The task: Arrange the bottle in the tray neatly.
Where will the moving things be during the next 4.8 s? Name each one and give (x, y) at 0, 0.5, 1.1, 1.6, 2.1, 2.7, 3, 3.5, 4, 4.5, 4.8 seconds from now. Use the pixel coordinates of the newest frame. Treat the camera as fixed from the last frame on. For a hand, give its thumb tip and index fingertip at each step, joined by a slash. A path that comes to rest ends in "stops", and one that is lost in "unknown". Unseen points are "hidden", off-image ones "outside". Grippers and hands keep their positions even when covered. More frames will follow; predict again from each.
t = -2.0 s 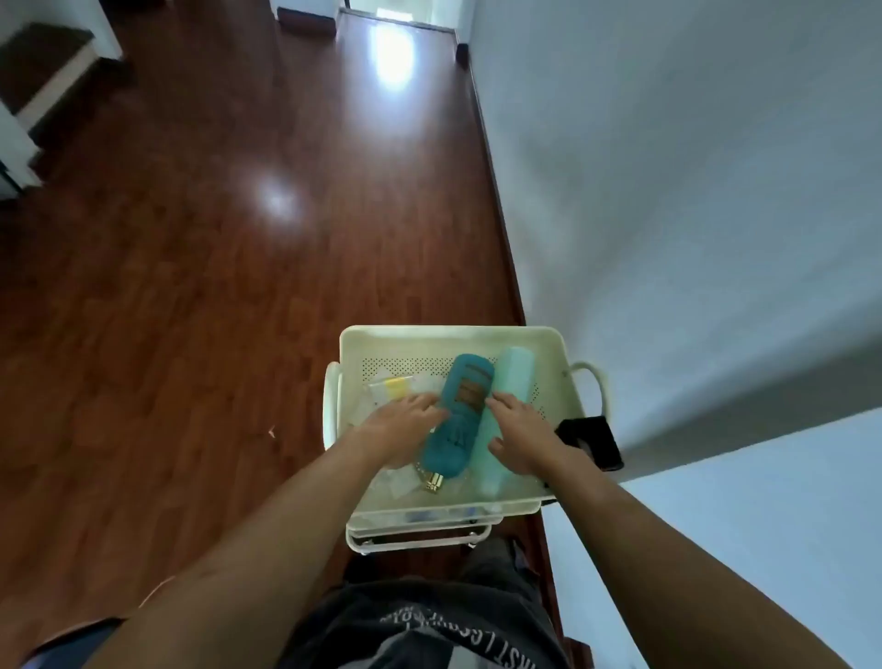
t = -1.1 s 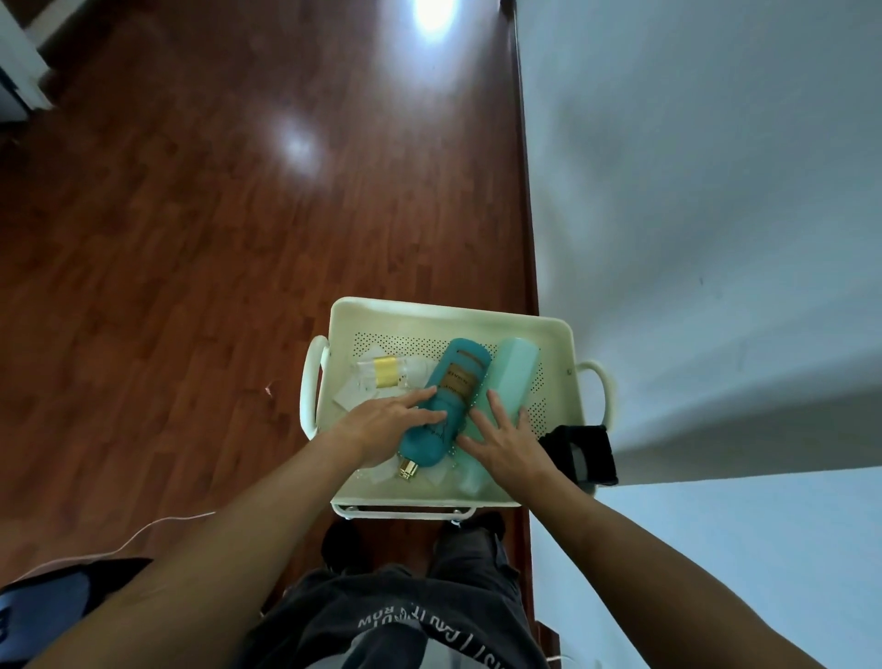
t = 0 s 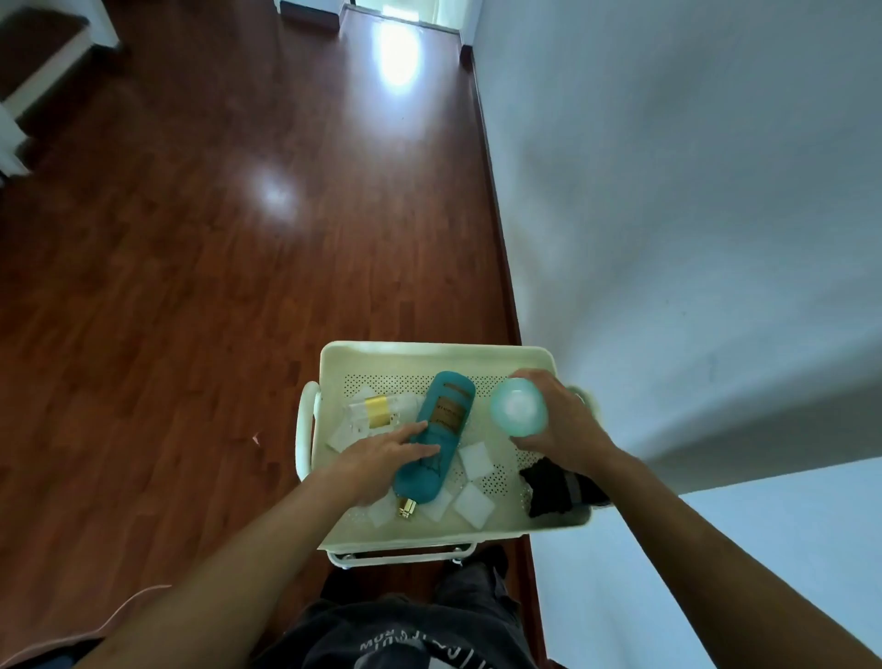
teal bottle with gold cap: (436, 439) (450, 445) (449, 443) (454, 440) (462, 423) (481, 389) stops
tall mint green bottle: (518, 408) (542, 406) (555, 404) stops
left hand: (384, 470)/(437, 444) (413, 468)/(470, 451) (417, 462)/(469, 461) (429, 476)/(479, 470) (446, 459)/(493, 434) (493, 418)/(490, 353) (496, 418)/(486, 357) (431, 396)/(425, 362) (368, 409)/(375, 385) (382, 417)/(386, 386) (383, 426)/(393, 389)
right hand: (511, 445)/(513, 380) (534, 418)/(566, 367) (546, 411)/(582, 362) (545, 411)/(582, 364) (546, 409)/(585, 364) (544, 411)/(589, 361) (546, 417)/(602, 360) (552, 391)/(599, 343) (452, 446)/(454, 431) (370, 470)/(398, 468) (357, 454)/(395, 462)

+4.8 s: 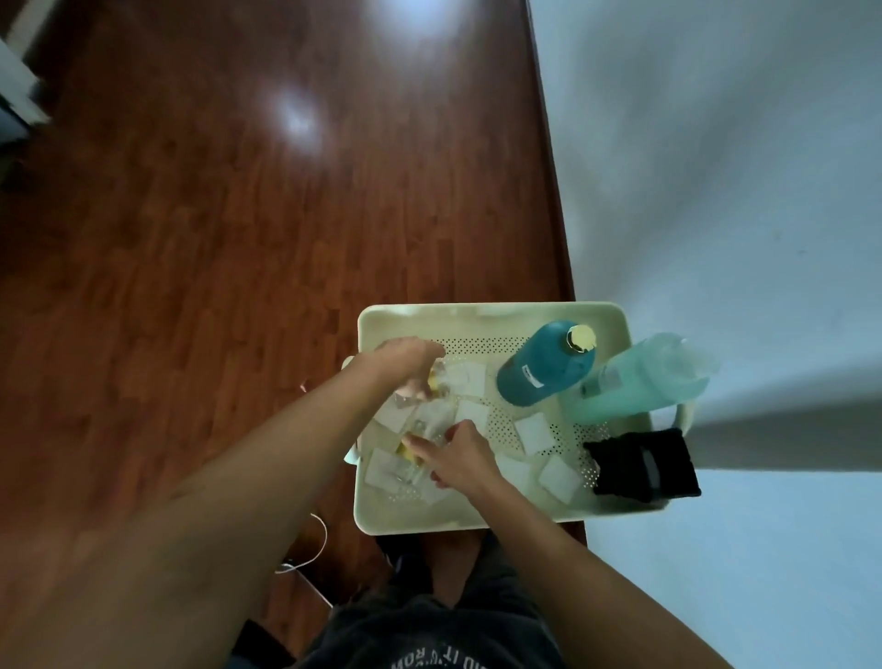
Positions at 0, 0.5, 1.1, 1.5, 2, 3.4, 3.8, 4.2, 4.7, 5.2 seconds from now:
tall mint green bottle: (639, 379) (639, 379) (639, 379) (639, 379) (639, 379) (639, 379) (631, 384) (626, 374) (628, 317) (635, 312)
small clear bottle with yellow band: (438, 381) (436, 384) (425, 380) (417, 390) (412, 399) hidden (409, 378) stops
small clear bottle with yellow band: (415, 446) (417, 446) (434, 430) (446, 448) (457, 457) stops
left hand: (430, 400)/(438, 357) (427, 408)/(431, 368) (416, 411)/(443, 352) (407, 425)/(426, 370) (395, 424)/(421, 373) (548, 402)/(545, 316) (570, 377)/(572, 324) (568, 377)/(573, 329) (564, 383)/(571, 331) (566, 394)/(580, 323)
right hand: (404, 435)/(445, 438) (408, 439)/(436, 442) (415, 455)/(440, 432) (430, 473)/(454, 431) (441, 482)/(462, 441) (692, 389)/(696, 358) (641, 402)/(694, 324) (625, 401)/(678, 323) (632, 337)/(681, 253) (636, 327)/(700, 241)

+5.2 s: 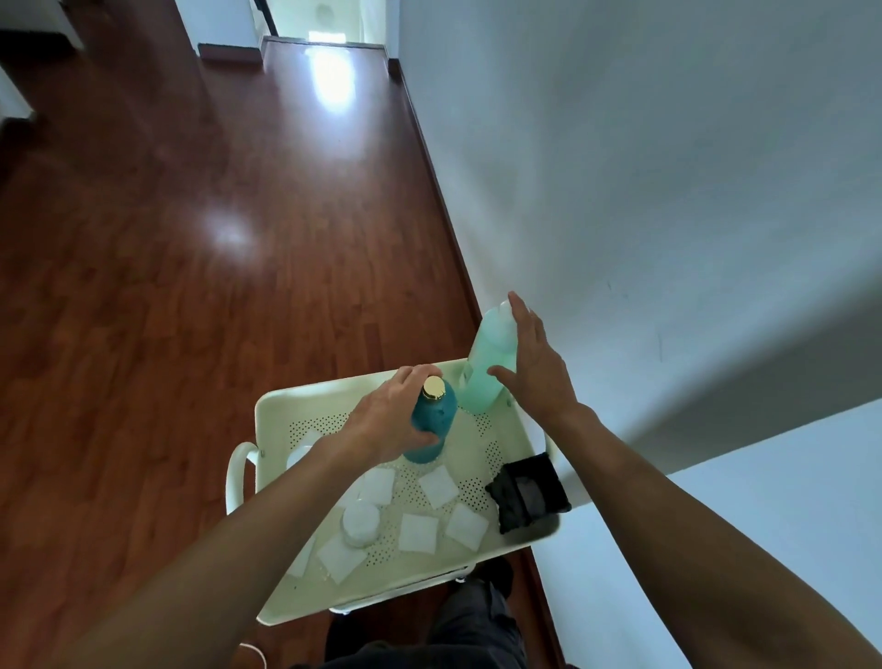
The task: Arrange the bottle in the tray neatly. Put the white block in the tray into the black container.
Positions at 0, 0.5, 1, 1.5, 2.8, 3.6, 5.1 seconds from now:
teal bottle with gold cap: (430, 419) (440, 382) (452, 377) (443, 375) stops
small clear bottle with yellow band: (300, 457) hidden hidden hidden (299, 474) (304, 469) (335, 401)
small clear bottle with yellow band: (360, 524) (360, 524) (360, 524) (360, 524) (373, 444) (378, 401) (401, 391)
left hand: (438, 440)/(438, 375) (450, 398)/(449, 337) (457, 393)/(457, 331) (413, 397)/(406, 345) (302, 485)/(307, 440) (306, 485)/(317, 438) (344, 410)/(336, 373)
right hand: (489, 371)/(511, 296) (495, 367)/(523, 319) (497, 368)/(523, 322) (493, 399)/(521, 365) (360, 456)/(366, 418) (378, 391)/(366, 388) (420, 497)/(420, 486)

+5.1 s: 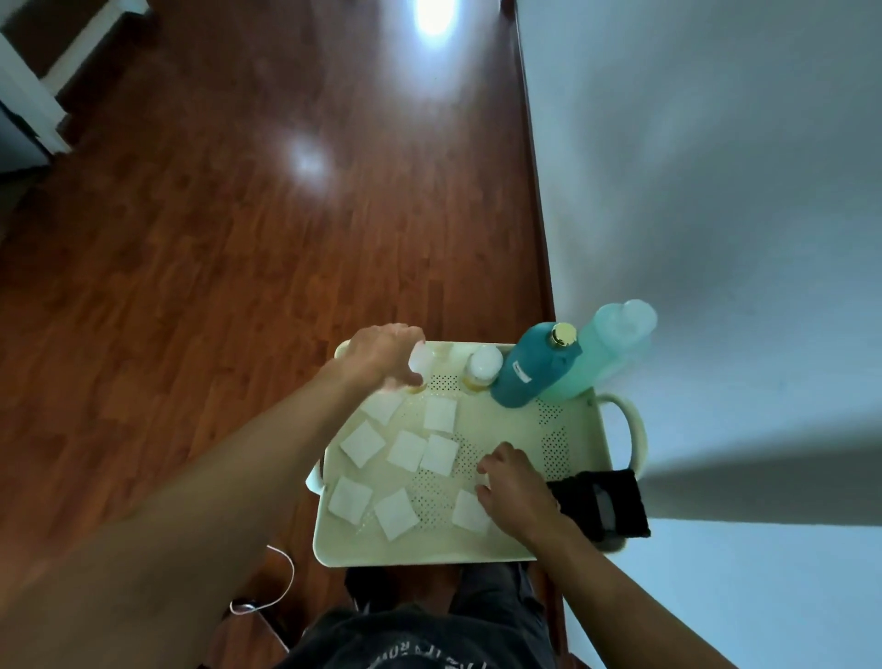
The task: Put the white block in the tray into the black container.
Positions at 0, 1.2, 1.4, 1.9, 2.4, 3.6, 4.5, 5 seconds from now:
small clear bottle with yellow band: (418, 364) (448, 366) stops
white square pad: (499, 467) (499, 467) (499, 467) (499, 467) (498, 466) (627, 490) (611, 505) (616, 510)
white square pad: (470, 512) (470, 512) (470, 512) (470, 512) (475, 517) (536, 480) (568, 476) (568, 473)
left hand: (426, 376)/(422, 336) (435, 408)/(421, 385) (439, 459)/(436, 457) (474, 491)/(473, 475) (471, 485)/(473, 487) (518, 481)/(512, 483) (556, 485)/(548, 481) (556, 482)/(546, 480)
right hand: (482, 479)/(483, 467) (497, 486)/(501, 457) (504, 470)/(514, 450) (514, 465)/(529, 468) (513, 466)/(517, 472) (646, 489)/(652, 504) (627, 496)/(622, 498) (626, 507)/(609, 501)

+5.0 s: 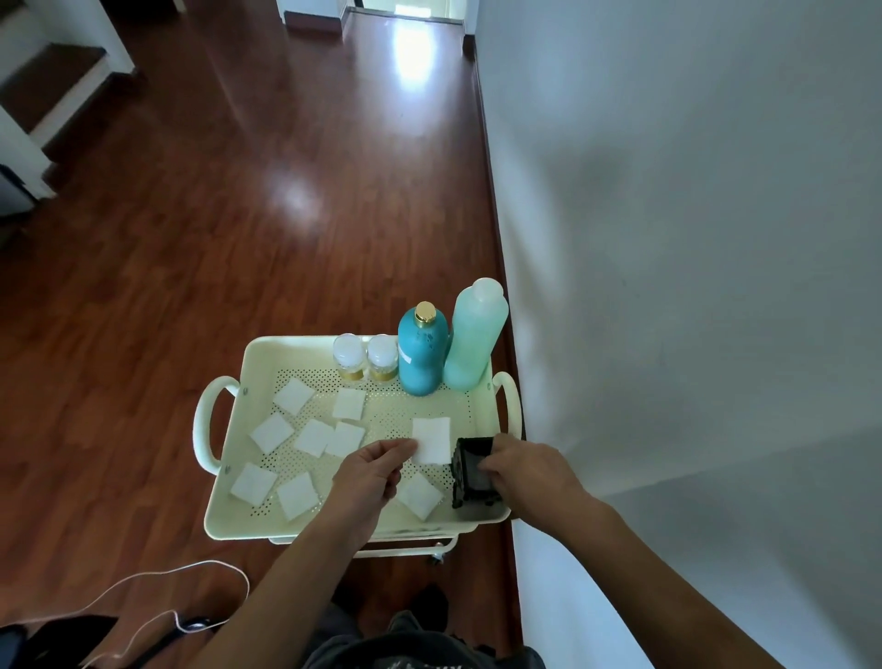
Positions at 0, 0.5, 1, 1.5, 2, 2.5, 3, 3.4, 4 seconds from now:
white square pad: (431, 440) (431, 447) (454, 457) (485, 461) (477, 474) (480, 475) (480, 475) (480, 475) hidden
white square pad: (419, 495) (419, 495) (419, 495) (419, 495) (419, 495) (419, 495) (427, 499) (419, 466) (475, 452)
left hand: (417, 447)/(413, 447) (417, 454)/(413, 454) (437, 459)/(433, 464) (467, 460)/(464, 466) (395, 492)/(389, 493) (408, 483)/(400, 482) (404, 490)/(405, 498) (400, 461)/(400, 467) (452, 456)/(451, 465)
right hand: (489, 470)/(480, 468) (505, 467)/(495, 469) (512, 451)/(493, 451) (489, 455)/(498, 467) (479, 468)/(488, 477) (498, 459)/(501, 466) (507, 474)/(507, 479) (505, 450)/(500, 453) (493, 449)/(495, 456)

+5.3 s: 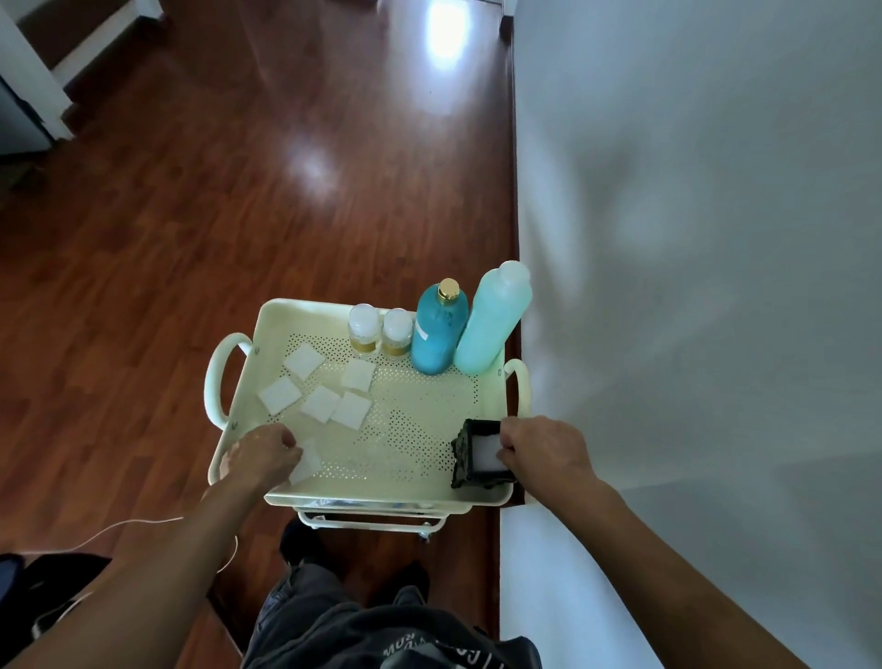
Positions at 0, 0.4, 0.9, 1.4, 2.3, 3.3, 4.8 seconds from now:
white square pad: (305, 463) (305, 463) (305, 463) (307, 441) (310, 431) (414, 426) (487, 437)
white square pad: (351, 410) (351, 410) (351, 410) (347, 411) (363, 400) (500, 446) (491, 464)
left hand: (298, 446)/(294, 446) (295, 448)/(295, 449) (302, 442)/(300, 447) (306, 440)/(304, 446) (308, 429)/(305, 436) (395, 423)/(392, 430) (457, 435)/(457, 440)
right hand: (502, 438)/(511, 436) (498, 430)/(500, 441) (380, 402)/(384, 401) (349, 396)/(358, 393) (371, 393)/(376, 389) (517, 437)/(522, 449) (515, 432)/(513, 437)

